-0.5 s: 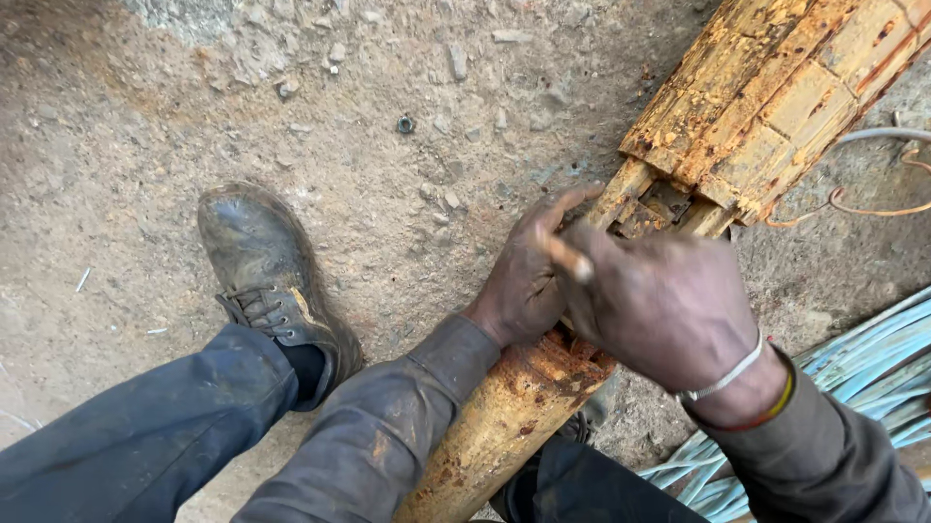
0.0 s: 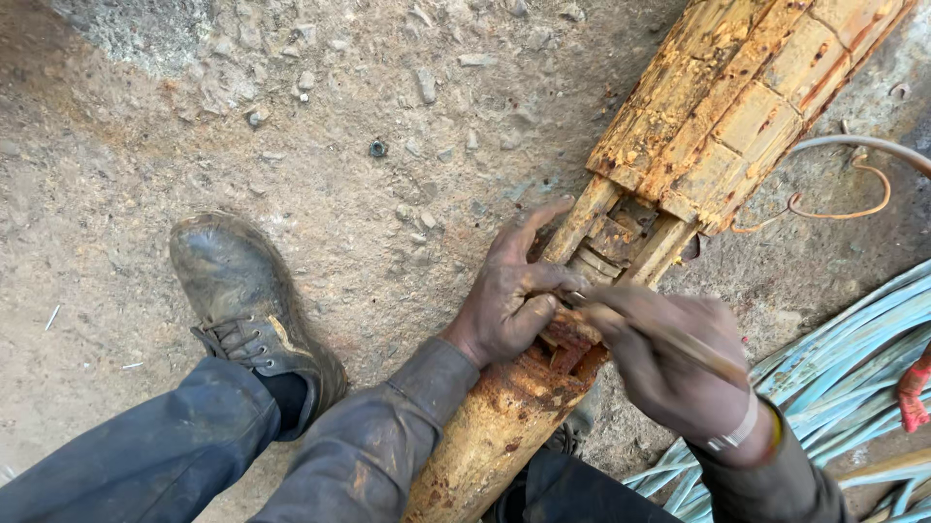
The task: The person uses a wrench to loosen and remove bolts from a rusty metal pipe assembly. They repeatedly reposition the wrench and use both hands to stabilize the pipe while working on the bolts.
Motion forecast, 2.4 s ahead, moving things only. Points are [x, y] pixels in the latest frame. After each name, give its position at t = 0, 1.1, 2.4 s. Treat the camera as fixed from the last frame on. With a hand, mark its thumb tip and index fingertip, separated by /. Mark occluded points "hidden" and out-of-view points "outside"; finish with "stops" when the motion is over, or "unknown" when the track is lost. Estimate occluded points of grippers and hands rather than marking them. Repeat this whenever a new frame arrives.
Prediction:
metal wrench: [658, 337] [538, 220] [699, 352]
right hand: [608, 318]/[594, 309] [540, 257]/[551, 255] [708, 323]/[672, 330]

